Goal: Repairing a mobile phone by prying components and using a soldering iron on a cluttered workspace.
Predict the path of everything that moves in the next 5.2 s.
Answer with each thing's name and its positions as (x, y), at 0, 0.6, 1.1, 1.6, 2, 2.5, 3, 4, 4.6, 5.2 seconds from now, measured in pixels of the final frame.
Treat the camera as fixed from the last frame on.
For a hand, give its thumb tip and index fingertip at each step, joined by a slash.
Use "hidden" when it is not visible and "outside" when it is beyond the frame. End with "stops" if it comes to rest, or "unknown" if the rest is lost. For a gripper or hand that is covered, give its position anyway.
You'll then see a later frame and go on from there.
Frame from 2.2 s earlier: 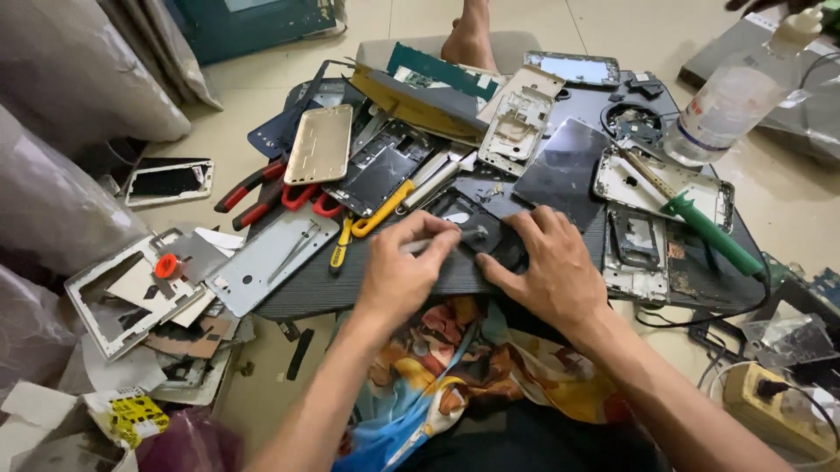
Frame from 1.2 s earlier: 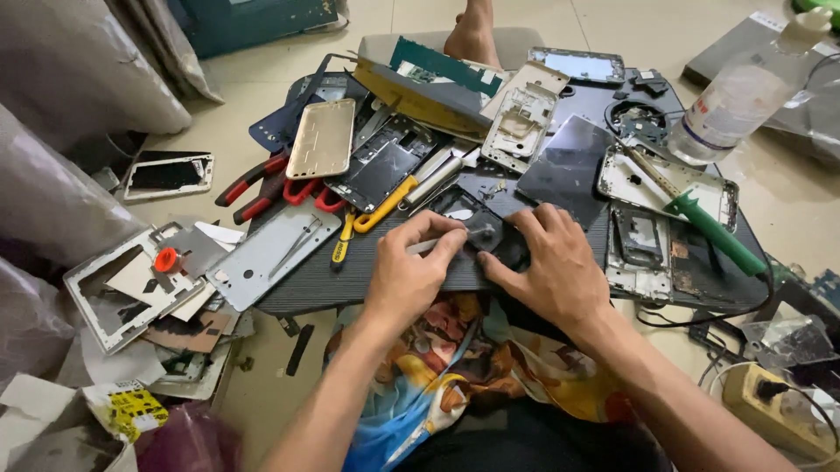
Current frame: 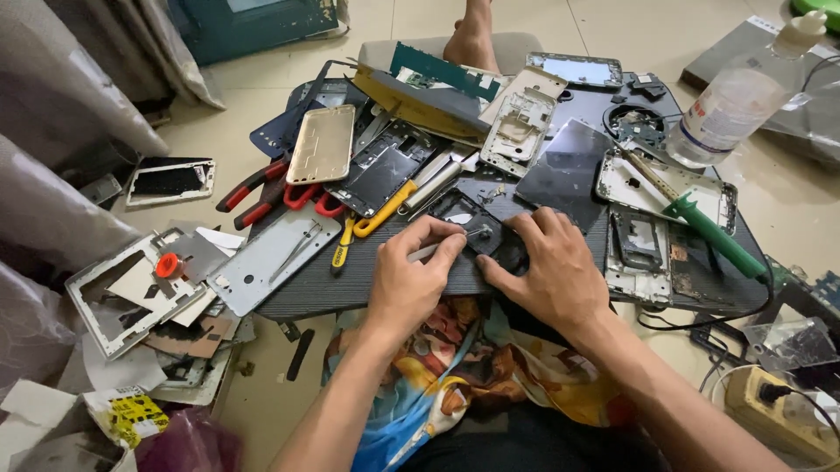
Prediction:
thin metal pry tool: (436, 248) (437, 245) (436, 244) (440, 249) (437, 237) (435, 235) (428, 237) (421, 251) (424, 255) (400, 251)
left hand: (460, 239)/(464, 237) (458, 238)/(462, 237) (461, 239)/(463, 238) (471, 241)/(473, 239) (463, 232)/(467, 231) (461, 226)/(463, 224) (451, 231)/(454, 230) (446, 243)/(451, 242) (444, 246)/(450, 244) (419, 241)/(422, 241)
right hand: (481, 262)/(509, 226) (481, 262)/(507, 226) (477, 262)/(506, 228) (481, 263)/(506, 228) (482, 263)/(505, 227) (483, 264)/(506, 229) (479, 264)/(508, 229) (484, 265)/(508, 228) (480, 272)/(506, 224) (483, 275)/(469, 224)

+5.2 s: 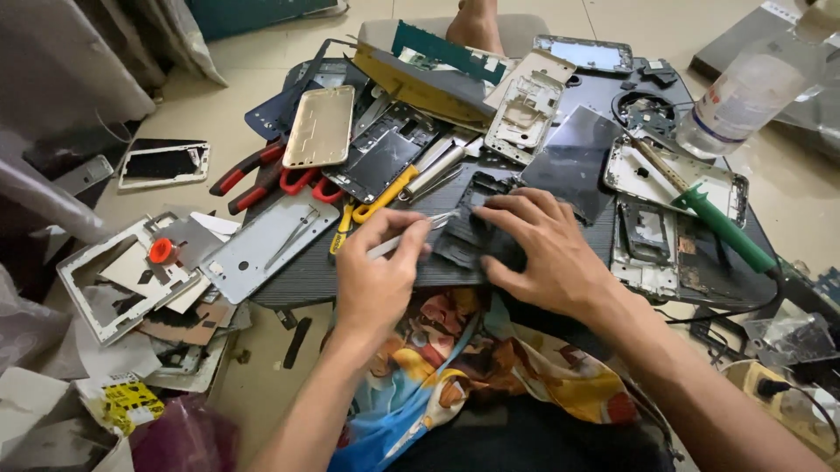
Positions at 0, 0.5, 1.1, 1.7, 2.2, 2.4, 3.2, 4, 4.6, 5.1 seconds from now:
black phone frame: (475, 220) (478, 232) (482, 231) (480, 231) (479, 231) (482, 231) (482, 230) (481, 228) (480, 232) (492, 223)
thin metal pry tool: (407, 236) (408, 261) (414, 260) (409, 263) (411, 254) (411, 249) (416, 253) (414, 235) (415, 235) (377, 228)
left hand: (427, 226)/(430, 226) (427, 251)/(433, 249) (434, 251)/(439, 250) (424, 254)/(431, 255) (431, 242)/(436, 241) (432, 233)/(438, 233) (435, 241)/(440, 242) (433, 221)/(437, 220) (432, 224)/(436, 223) (393, 214)/(395, 214)
right hand: (491, 263)/(479, 210) (453, 254)/(470, 206) (457, 252)/(474, 208) (454, 254)/(472, 211) (457, 255)/(473, 209) (455, 254)/(474, 209) (456, 253)/(475, 208) (456, 249)/(477, 207) (454, 254)/(472, 212) (464, 244)/(490, 197)

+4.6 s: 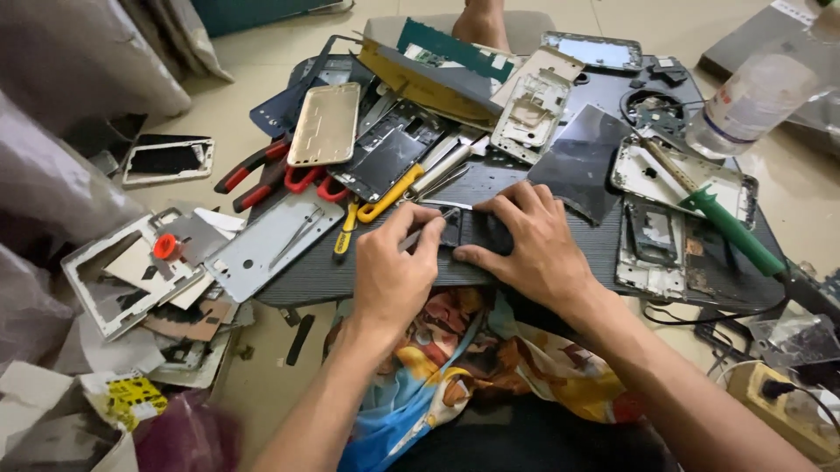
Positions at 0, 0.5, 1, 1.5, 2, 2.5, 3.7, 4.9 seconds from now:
black phone frame: (486, 231) (497, 222) (649, 176) (693, 198) (613, 163) (573, 180) (610, 176) (597, 186)
thin metal pry tool: (420, 233) (382, 226) (460, 194) (452, 195) stops
green-handled soldering iron: (710, 206) (710, 206) (710, 206) (702, 191) (583, 160) (519, 171) (493, 220) (509, 232)
left hand: (436, 222)/(441, 221) (398, 212)/(399, 212) (500, 259)/(485, 230) (543, 243)/(537, 229) (574, 230)/(569, 218) (518, 234)/(520, 214) (476, 234)/(475, 268) (499, 246)/(487, 279)
right hand: (459, 253)/(477, 211) (468, 243)/(495, 195) (621, 207)/(640, 183) (681, 220)/(699, 231) (544, 170)/(553, 178) (508, 168)/(515, 192) (576, 205)/(627, 180) (612, 189)/(618, 183)

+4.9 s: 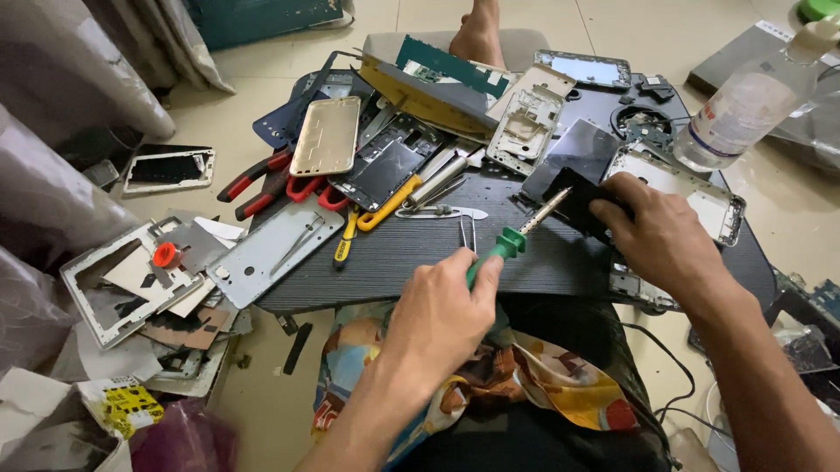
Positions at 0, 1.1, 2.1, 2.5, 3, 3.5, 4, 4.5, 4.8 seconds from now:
black phone frame: (585, 205) (570, 210) (562, 202) (565, 217) (573, 213) (558, 216) stops
left hand: (493, 263)/(481, 296) (487, 255)/(499, 293) (495, 270)/(484, 283) (489, 272)/(486, 296) (490, 274)/(478, 294) (488, 263)/(494, 305) (485, 275)/(486, 293) (487, 269)/(494, 306) (489, 276)/(476, 283)
right hand: (600, 207)/(605, 202) (582, 212)/(587, 204) (573, 208)/(582, 202) (581, 222)/(580, 218) (585, 213)/(583, 218) (569, 216)/(573, 216) stops

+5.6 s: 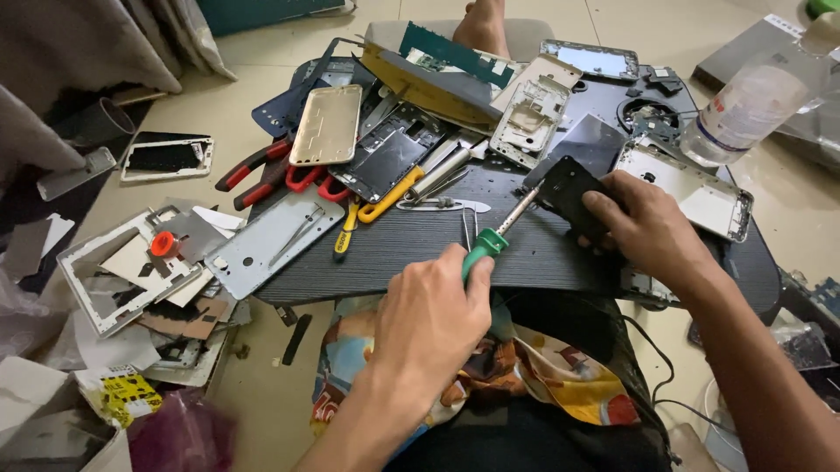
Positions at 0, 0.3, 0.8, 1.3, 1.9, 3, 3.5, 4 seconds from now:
black phone frame: (579, 198) (581, 199) (578, 202) (563, 205) (582, 188) (605, 168) (573, 176) (571, 179)
green-handled soldering iron: (484, 249) (490, 251) (500, 243) (506, 247) (503, 232) (510, 245) (516, 246) (516, 250)
left hand: (482, 263)/(469, 291) (487, 265)/(473, 293) (498, 254)/(488, 282) (490, 241)/(520, 276) (494, 240)/(499, 281) (506, 255)/(496, 290) (513, 258)/(501, 288) (512, 260)/(503, 288)
right hand: (589, 202)/(589, 206) (592, 199)/(587, 203) (587, 205)/(587, 209) (575, 209)/(584, 204) (608, 202)/(598, 191) (637, 182)/(613, 188) (598, 192)/(596, 203) (593, 198)/(597, 207)

